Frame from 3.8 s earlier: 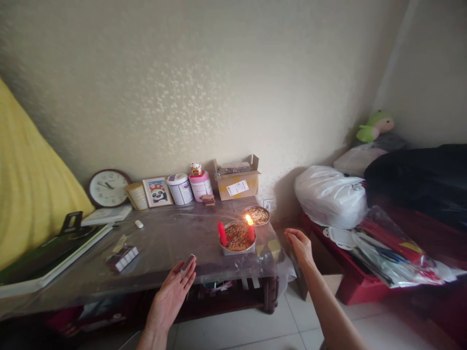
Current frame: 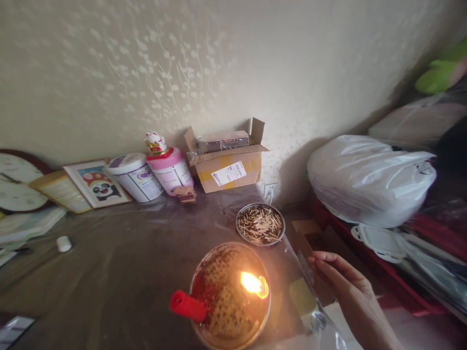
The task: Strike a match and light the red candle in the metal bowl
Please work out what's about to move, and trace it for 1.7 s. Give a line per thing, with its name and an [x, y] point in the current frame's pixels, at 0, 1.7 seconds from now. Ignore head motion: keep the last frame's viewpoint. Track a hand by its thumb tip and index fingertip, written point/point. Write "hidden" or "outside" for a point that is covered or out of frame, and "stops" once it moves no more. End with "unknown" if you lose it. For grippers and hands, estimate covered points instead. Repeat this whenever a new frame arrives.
right hand: [317, 261]/[316, 257] outside

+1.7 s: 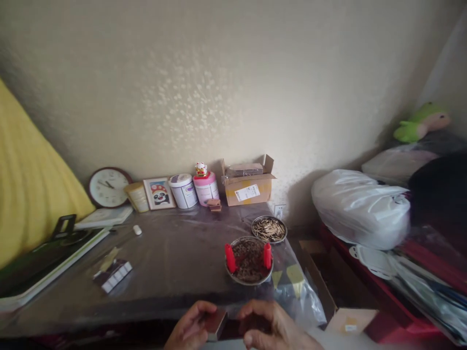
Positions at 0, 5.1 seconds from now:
small red-brown matchbox: [215, 324] outside
left hand: [203, 333]/[215, 312] outside/[213, 349]
right hand: [248, 342]/[242, 325] outside

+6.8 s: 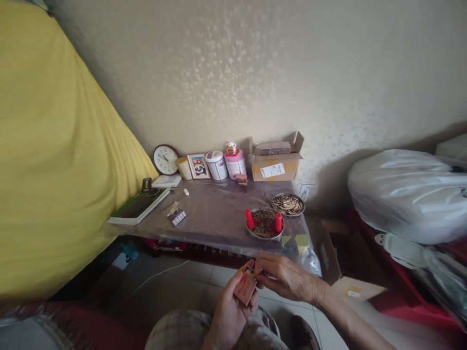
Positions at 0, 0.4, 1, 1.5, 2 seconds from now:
small red-brown matchbox: [245, 286] [248, 289] [251, 291] [251, 289] [241, 276]
wooden matchstick: hidden hidden hidden [257, 272] [250, 260]
left hand: [243, 270]/[252, 265] [245, 273]/[257, 268] [247, 272]/[255, 264] [251, 274]/[255, 264] [239, 263]/[242, 257]
right hand: [257, 275]/[258, 281] [260, 277]/[262, 284] [267, 271]/[262, 277] [258, 272]/[259, 277] [258, 266]/[255, 265]

